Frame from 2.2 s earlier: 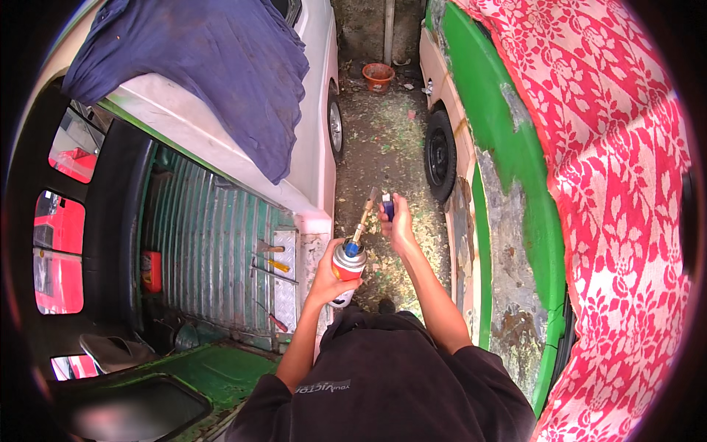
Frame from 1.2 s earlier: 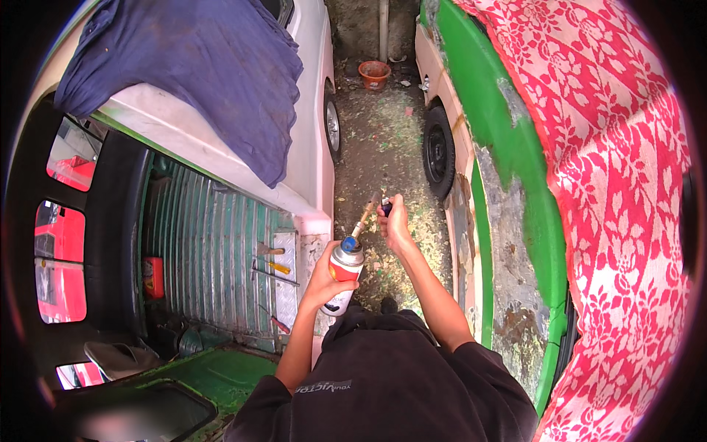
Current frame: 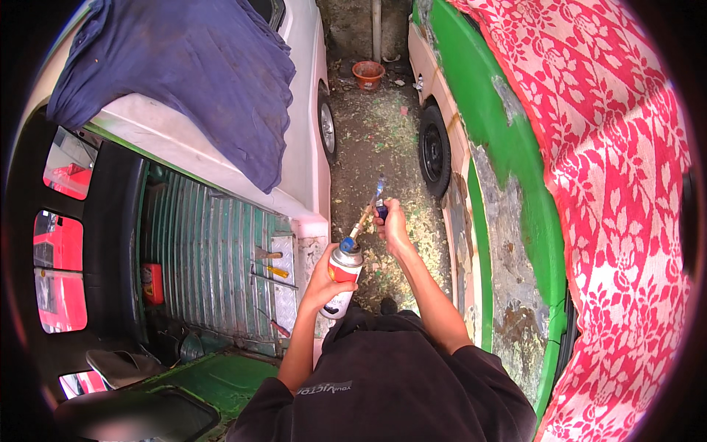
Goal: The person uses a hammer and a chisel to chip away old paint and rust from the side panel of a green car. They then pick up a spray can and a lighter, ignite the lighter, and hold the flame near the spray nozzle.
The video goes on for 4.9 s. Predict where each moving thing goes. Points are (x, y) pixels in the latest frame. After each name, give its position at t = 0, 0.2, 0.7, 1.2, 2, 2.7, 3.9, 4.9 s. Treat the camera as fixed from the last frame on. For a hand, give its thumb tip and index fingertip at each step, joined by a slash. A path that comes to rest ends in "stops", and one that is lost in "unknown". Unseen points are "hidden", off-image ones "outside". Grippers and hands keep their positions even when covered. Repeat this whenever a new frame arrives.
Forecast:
butane gas can with torch nozzle: (344, 274) (344, 274) (345, 254) (354, 249) stops
blue lighter: (382, 210) (383, 210) (405, 218) (392, 233) (400, 233) stops
left hand: (358, 286)/(347, 250) (358, 287)/(347, 251) (358, 265)/(339, 231) (363, 258)/(344, 224) stops
right hand: (389, 199)/(379, 215) (390, 200)/(380, 215) (393, 209)/(392, 226) (382, 225)/(390, 234) (386, 224)/(390, 235) (390, 224)/(389, 244) stops

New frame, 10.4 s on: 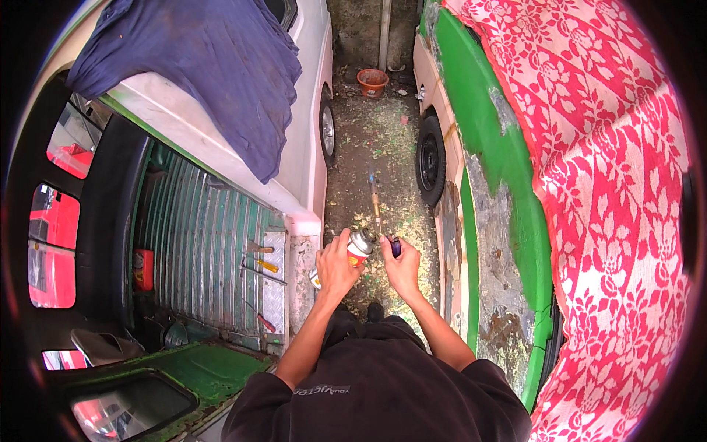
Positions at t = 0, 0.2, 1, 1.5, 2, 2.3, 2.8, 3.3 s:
butane gas can with torch nozzle: (353, 256) (354, 254) (338, 281) (289, 321) (268, 327) (263, 322) (259, 314) (291, 306)
blue lighter: (395, 248) (396, 246) (386, 274) (315, 290) (274, 297) (267, 286) stops
yellow-handled screwdriver: (266, 265) (266, 265) (266, 265) (266, 265) (266, 265) (266, 265) (265, 257) (330, 257)
left hand: (360, 265)/(347, 230) (360, 262)/(347, 227) (351, 292)/(333, 263) (302, 328)/(284, 306) (280, 327)/(261, 319) (273, 319)/(256, 314) (268, 311)/(252, 307) (305, 310)/(285, 291)
right hand: (384, 237)/(390, 254) (383, 236)/(390, 253) (391, 261)/(385, 263) (316, 292)/(318, 286) (276, 296)/(278, 292) (273, 283)/(274, 279) (271, 261)/(269, 254) (334, 273)/(338, 265)

